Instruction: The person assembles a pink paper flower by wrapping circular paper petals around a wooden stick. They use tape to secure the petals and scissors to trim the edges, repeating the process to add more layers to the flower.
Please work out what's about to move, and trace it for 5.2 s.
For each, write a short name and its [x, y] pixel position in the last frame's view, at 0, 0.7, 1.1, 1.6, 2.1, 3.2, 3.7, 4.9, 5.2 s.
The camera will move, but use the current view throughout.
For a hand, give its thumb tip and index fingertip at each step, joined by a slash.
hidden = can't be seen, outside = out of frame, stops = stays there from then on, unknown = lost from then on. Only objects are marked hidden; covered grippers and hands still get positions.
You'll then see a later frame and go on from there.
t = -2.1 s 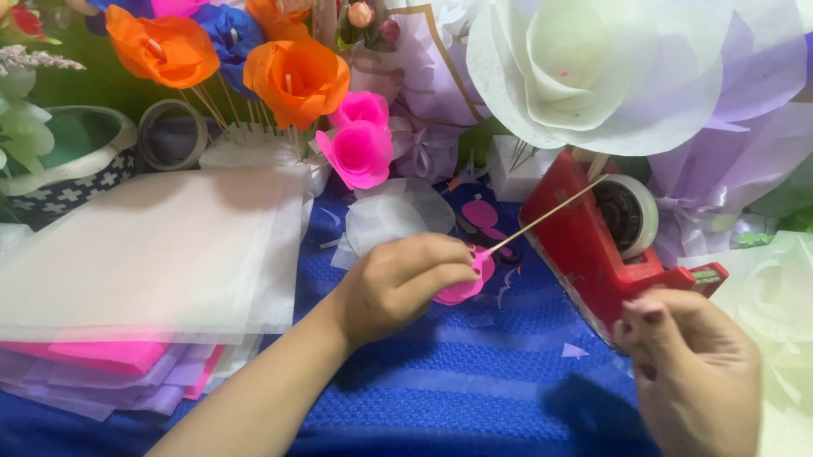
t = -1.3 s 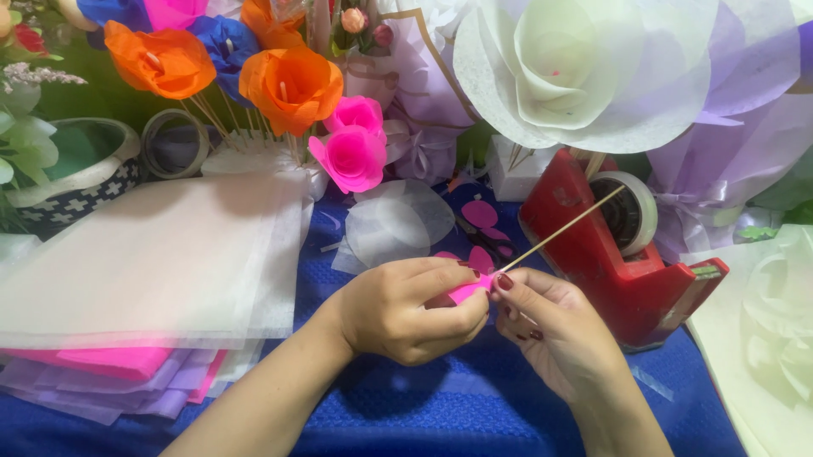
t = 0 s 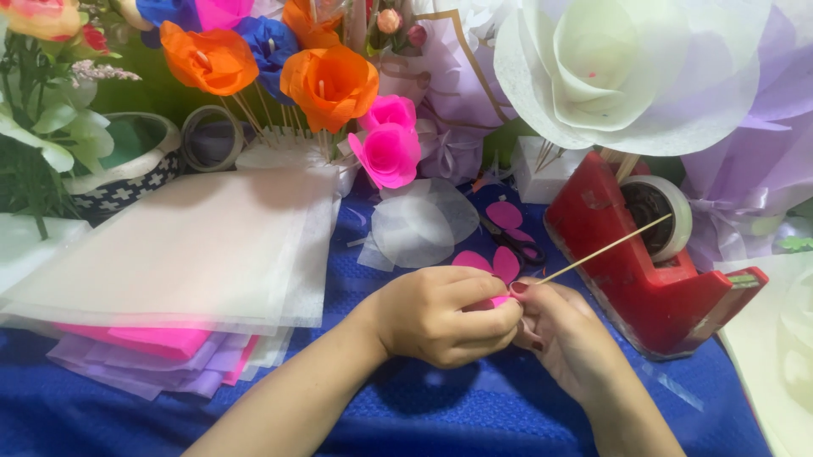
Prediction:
pink paper flower on wooden stick: [503, 298] [499, 287] [510, 282] [504, 281] [496, 280] [517, 280] [525, 291] [549, 255] [545, 257]
left hand: [510, 326]/[506, 320] [503, 311]/[509, 310] [480, 273]/[519, 273] [483, 282]/[512, 269] [491, 282]/[509, 265] [484, 248]/[509, 245] [491, 295]/[526, 262] [510, 292]/[495, 256] [466, 253]/[464, 255]
right hand: [515, 291]/[523, 303] [515, 297]/[500, 255] [535, 282]/[528, 270] [528, 290]/[524, 275] [522, 296]/[513, 266] [556, 278]/[557, 276] [562, 273]/[563, 291] [589, 268]/[596, 267] [584, 270]/[589, 268]

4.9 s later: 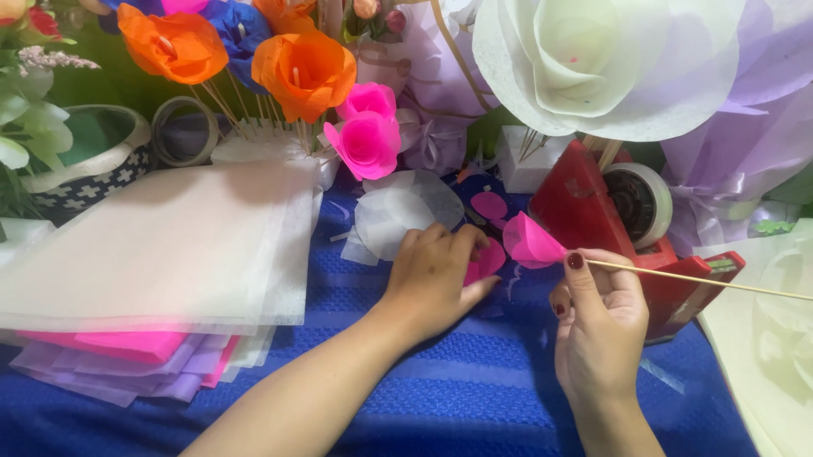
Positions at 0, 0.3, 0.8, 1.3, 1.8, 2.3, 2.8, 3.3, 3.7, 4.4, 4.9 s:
pink paper flower on wooden stick: [535, 244] [531, 246] [527, 249] [529, 249] [548, 245] [550, 243] [552, 243] [533, 242] [512, 246] [501, 262] [502, 266]
stack of pink paper petals: [485, 260] [460, 254] [470, 258] [465, 249] stops
round pink paper petal: hidden hidden hidden hidden [521, 293] [525, 290] [500, 277] [480, 245] [481, 255] [487, 254] [491, 259]
left hand: [497, 282]/[481, 246] [452, 244]/[450, 246] [461, 247]/[453, 253] [463, 284]/[479, 269] [497, 289]/[495, 290] [509, 287]/[496, 294] [485, 283]/[477, 279] [479, 258]/[480, 234] [494, 274]/[496, 248] [496, 282]/[512, 249] [481, 270]/[511, 252]
right hand: [575, 256]/[581, 254] [570, 258]/[575, 256] [568, 258]/[572, 258] [568, 257]/[572, 257] [587, 256]/[591, 259] [589, 257]/[594, 258] [590, 256]/[596, 259] [572, 260]/[592, 260] [557, 264]/[565, 265] [545, 273]/[554, 270] [547, 276]/[563, 270]

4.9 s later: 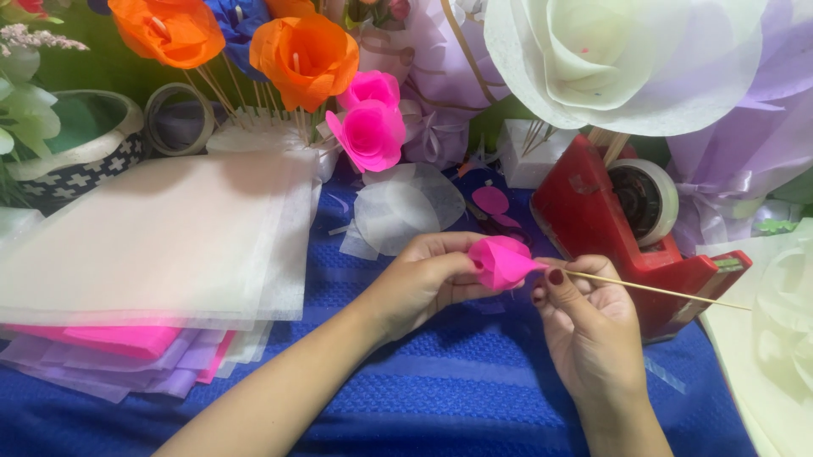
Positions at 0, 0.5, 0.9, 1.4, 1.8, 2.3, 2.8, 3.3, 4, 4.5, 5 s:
pink paper flower on wooden stick: [507, 264] [506, 266] [503, 277] [502, 280] [500, 283] [496, 284] [494, 272] [463, 229] stops
round pink paper petal: [497, 256] [497, 262] [495, 277] hidden hidden hidden hidden hidden hidden hidden hidden
left hand: [485, 268]/[516, 249] [489, 290]/[523, 248] [479, 255]/[517, 255] [489, 252]/[518, 259] [497, 264]/[513, 263] [502, 268]/[508, 270] [507, 287]/[511, 266] [470, 241]/[475, 220] [470, 239]/[471, 221] [472, 236]/[474, 220] [480, 237]/[480, 215]
right hand: [553, 274]/[569, 269] [556, 276]/[571, 273] [552, 277]/[570, 274] [549, 281]/[569, 273] [545, 280]/[568, 274] [542, 282]/[570, 274] [540, 282]/[568, 276] [768, 230]/[765, 230] [761, 244]/[747, 265] [721, 276]/[719, 306] [730, 305]/[721, 304]

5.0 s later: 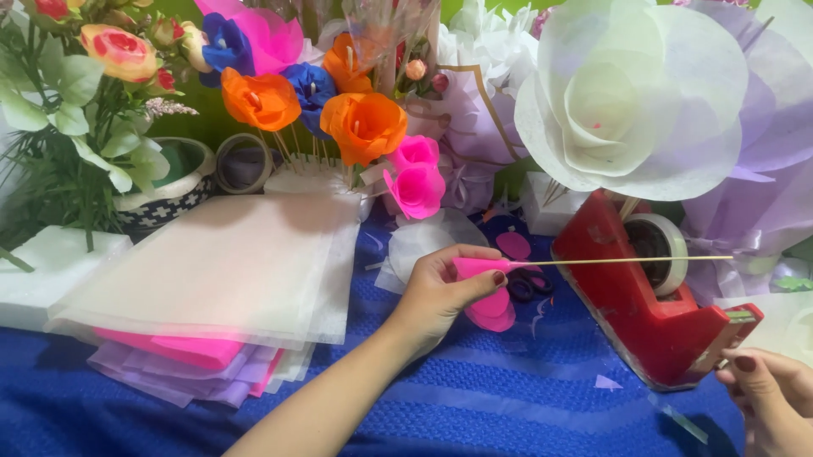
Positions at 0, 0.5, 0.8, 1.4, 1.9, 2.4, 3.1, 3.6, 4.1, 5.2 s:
pink paper flower on wooden stick: [486, 267] [496, 281] [497, 285] [498, 300] [518, 312] [520, 308] [505, 294] [504, 301] [519, 307] [559, 285]
left hand: [502, 277]/[502, 258] [511, 290]/[507, 273] [515, 297]/[510, 278] [518, 310]/[517, 293] [524, 323]/[528, 317] [523, 319]/[522, 315] [520, 305]/[522, 288] [517, 300]/[526, 289] [493, 252]/[521, 285] [488, 289]/[484, 265]
right hand: [742, 355]/[734, 354] [557, 293]/[554, 278] [533, 293]/[531, 277] [531, 295]/[552, 250] [538, 297]/[551, 268] [550, 315]/[547, 279] [530, 303]/[524, 286] [540, 303]/[534, 287] [563, 306]/[550, 307] [624, 303]/[621, 308]

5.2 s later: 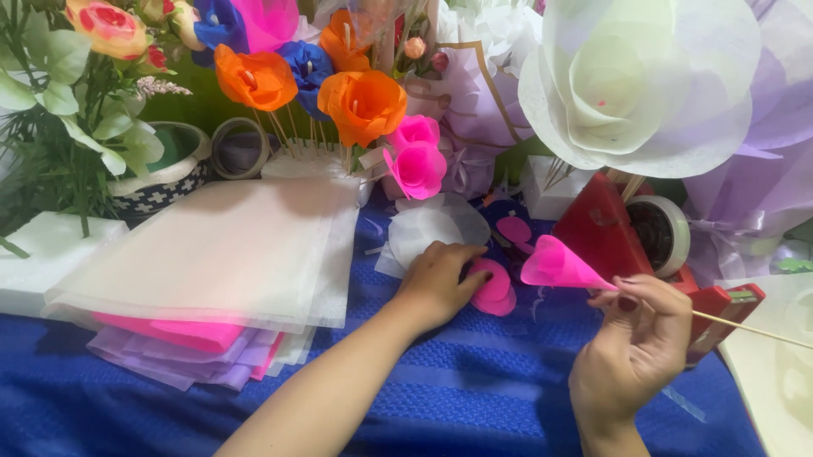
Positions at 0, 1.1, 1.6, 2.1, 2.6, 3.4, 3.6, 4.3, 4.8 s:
pink paper flower on wooden stick: [561, 267] [510, 239] [500, 234] [523, 234] [522, 241] [512, 264] [492, 270] [524, 256] [476, 326]
folded double pink paper petal: hidden [508, 301] [457, 340] [457, 340] [462, 299] [461, 255] [462, 244] [484, 250] [450, 224]
left hand: [488, 273]/[485, 249] [466, 263]/[492, 237] [464, 255]/[486, 249] [490, 300]/[467, 288] [474, 311]/[473, 258] [480, 239]/[475, 248] [488, 231]/[482, 248] [491, 266]/[502, 241] [440, 233]/[453, 210]
right hand: [628, 284]/[625, 289] [576, 233]/[567, 228] [562, 241]/[556, 227] [565, 242]/[572, 219] [569, 245]/[575, 224] [553, 260]/[552, 264] [519, 276]/[540, 276] [553, 259]/[576, 265] [528, 301]/[520, 305]

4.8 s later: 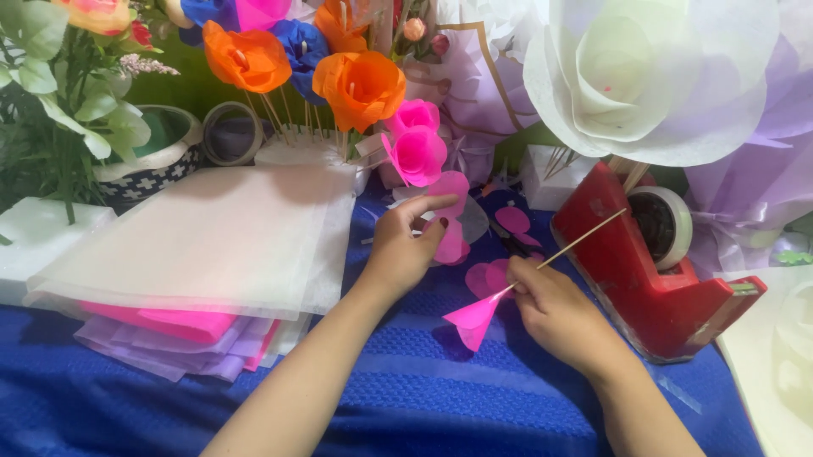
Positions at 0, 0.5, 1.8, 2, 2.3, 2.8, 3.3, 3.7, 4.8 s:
pink paper flower on wooden stick: [476, 319] [469, 346] stops
black-handled scissors: [517, 246] [515, 247] [574, 216] [545, 214] [544, 238] [535, 247] [528, 278] stops
folded double pink paper petal: [448, 213] [438, 214] [450, 205] [449, 206] [470, 208] [456, 210] [480, 248] stops
left hand: [438, 222]/[452, 199] [434, 221]/[442, 197] [447, 221]/[455, 180] [450, 221]/[454, 181] [503, 295]/[479, 199] [449, 231]/[466, 189] [468, 264]/[497, 231] stops
right hand: [527, 292]/[518, 296] [531, 244]/[497, 225] [568, 240]/[594, 220] [541, 253]/[559, 216] [544, 267]/[552, 242] [550, 274]/[523, 238] [551, 292]/[507, 268] [544, 295]/[503, 271] [542, 292]/[504, 270]

